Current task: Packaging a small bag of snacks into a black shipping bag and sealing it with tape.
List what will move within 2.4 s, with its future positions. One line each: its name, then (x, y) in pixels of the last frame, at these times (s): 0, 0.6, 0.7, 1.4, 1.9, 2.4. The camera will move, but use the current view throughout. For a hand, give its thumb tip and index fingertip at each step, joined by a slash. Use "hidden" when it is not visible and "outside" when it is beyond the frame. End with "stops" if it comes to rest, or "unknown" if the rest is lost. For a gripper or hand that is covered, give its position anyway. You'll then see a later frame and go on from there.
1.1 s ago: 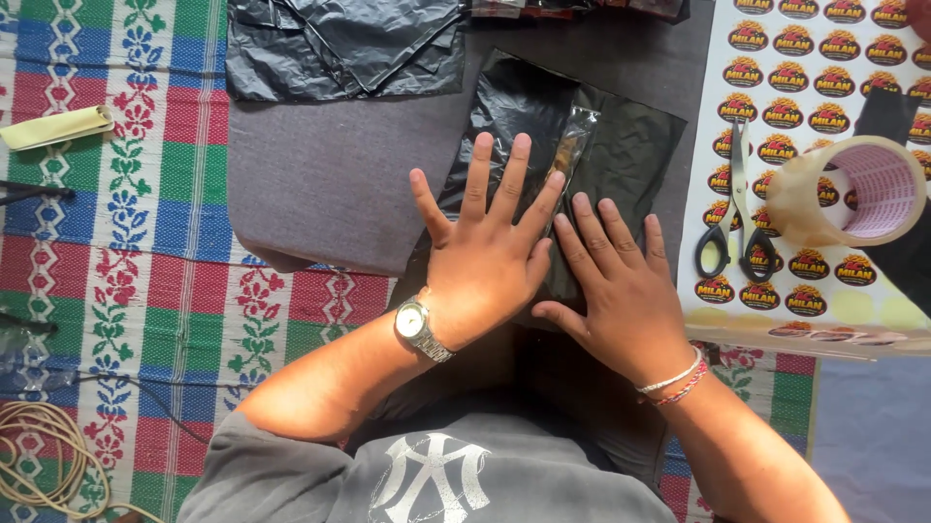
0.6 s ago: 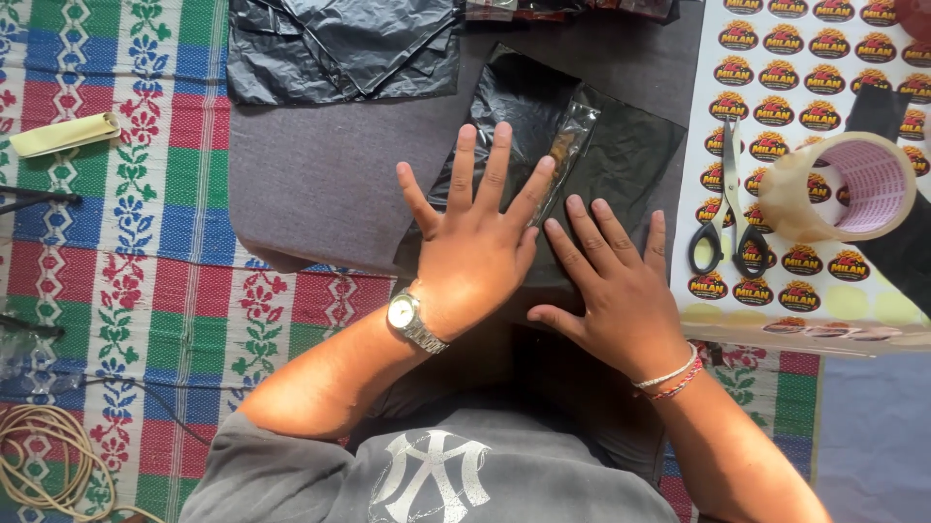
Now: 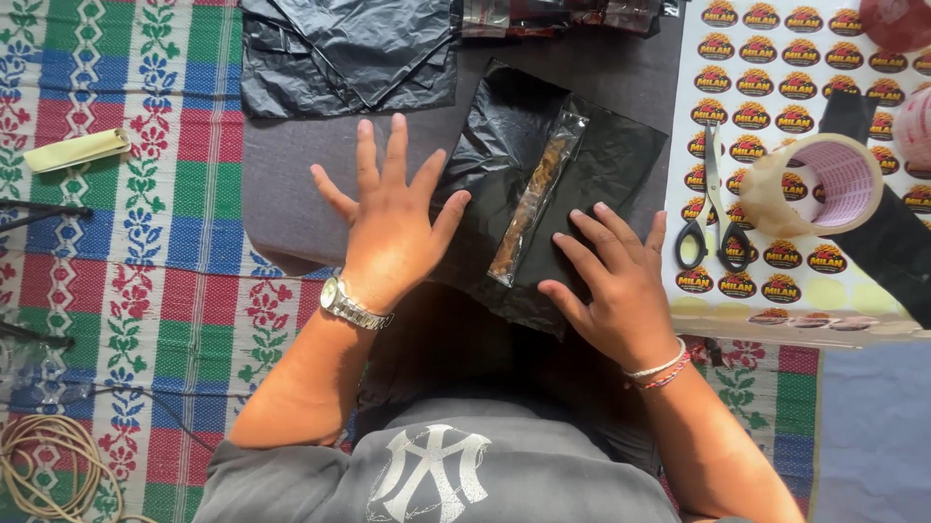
black plastic shipping bag: (541, 196) (514, 183) (516, 190) (523, 187) (523, 213) (520, 217)
clear narrow snack packet: (538, 192) (518, 173) (510, 178) (523, 184) (526, 210) (523, 213)
left hand: (463, 193)/(444, 159) (491, 256)/(455, 251) (518, 294)/(486, 281) (465, 160)/(451, 171) (490, 187)/(505, 166) (490, 185)/(497, 167)
right hand: (541, 284)/(558, 240) (508, 237)/(542, 188) (508, 226)/(534, 168) (478, 299)/(490, 189) (510, 308)/(488, 218) (525, 316)/(500, 224)

